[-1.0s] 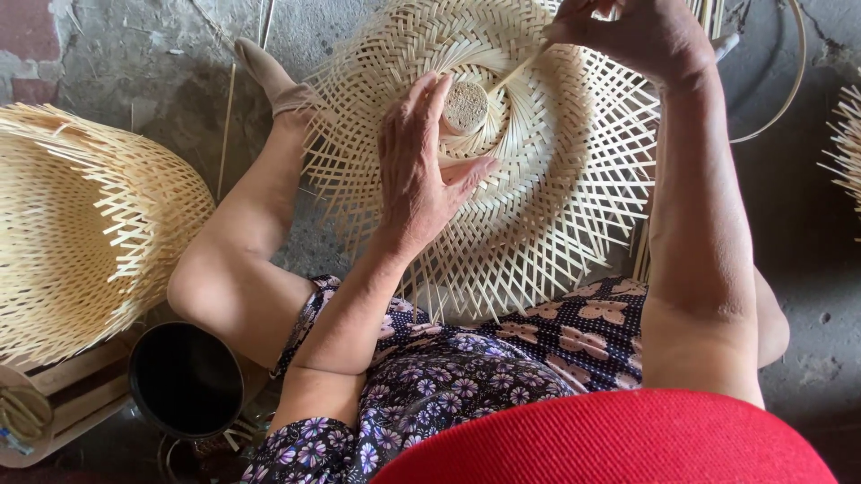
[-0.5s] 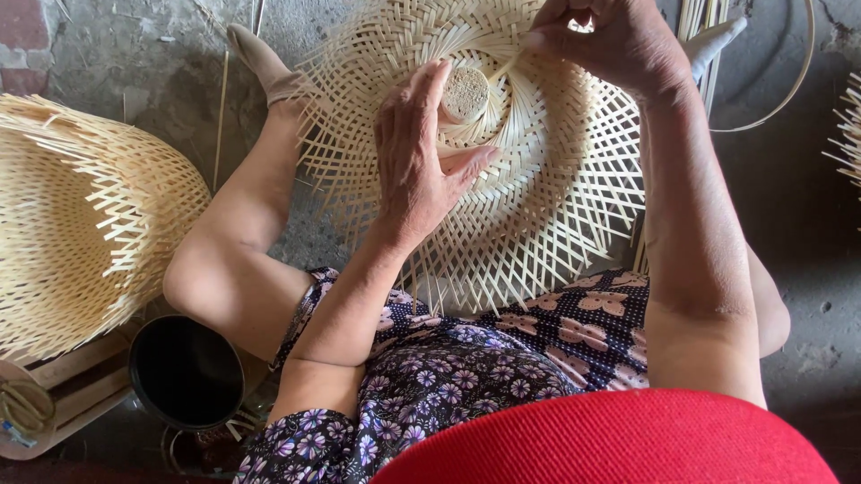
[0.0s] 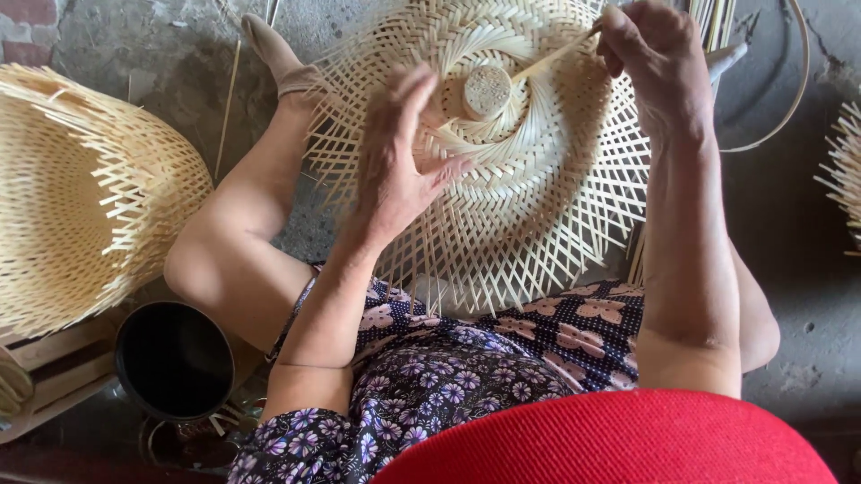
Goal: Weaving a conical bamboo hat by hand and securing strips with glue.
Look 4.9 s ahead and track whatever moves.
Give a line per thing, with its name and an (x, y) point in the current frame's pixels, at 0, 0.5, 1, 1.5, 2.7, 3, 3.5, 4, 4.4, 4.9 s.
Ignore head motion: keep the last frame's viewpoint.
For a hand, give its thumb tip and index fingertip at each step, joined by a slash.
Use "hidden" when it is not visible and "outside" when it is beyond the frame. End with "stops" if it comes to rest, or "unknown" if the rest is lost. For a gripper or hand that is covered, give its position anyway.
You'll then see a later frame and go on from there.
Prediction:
woven bamboo hat: (482, 132) (491, 130) (519, 130) (492, 147) (488, 96) (490, 109) (501, 134) (507, 158) (501, 147) (496, 185)
short bamboo stick: (549, 60) (553, 61) (563, 49) stops
thin bamboo hoop: (802, 89) (802, 89) (802, 89) (836, 116) (359, 95) (374, 52) (378, 148) (383, 160) hidden hidden
left hand: (475, 159)/(425, 73) (483, 163)/(445, 85) (485, 163)/(455, 80) (446, 138)/(420, 73) (350, 122)/(351, 102) (358, 84)/(347, 66) (390, 41)/(401, 40) (424, 35)/(445, 52) (433, 26)/(445, 62) (453, 53)/(454, 81)
right hand: (600, 25)/(597, 31) (634, 22)/(626, 30) (686, 156)/(694, 148) (643, 201)/(655, 210) (580, 124)/(599, 94) (614, 78)/(608, 53) (628, 100)/(619, 77) (623, 114)/(613, 100) (629, 114)/(608, 78) (587, 130)/(577, 111)

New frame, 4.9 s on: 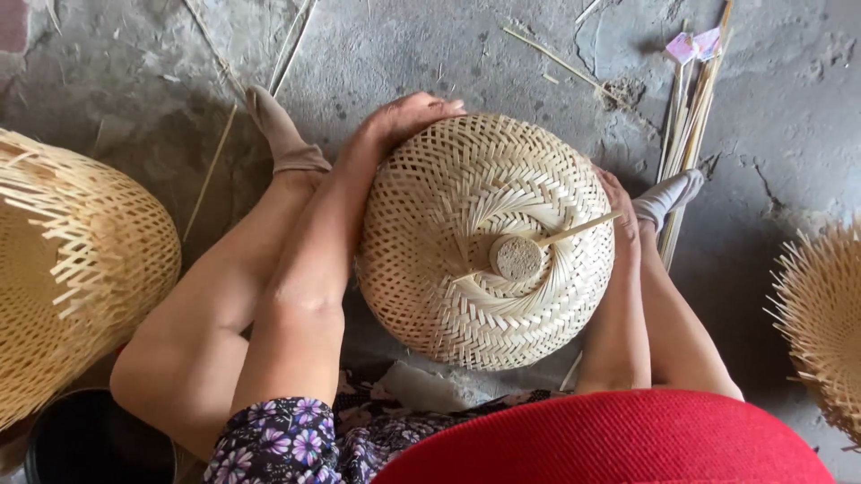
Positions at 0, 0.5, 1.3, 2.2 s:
woven bamboo hat: (487, 239) (487, 243) (510, 209) (531, 203)
left hand: (462, 105)/(457, 124) (458, 106)/(455, 97) (358, 237)/(363, 180) (379, 240)/(361, 215)
right hand: (586, 185)/(579, 164) (623, 181)/(601, 164) (639, 200)/(657, 167) (654, 198)/(648, 166)

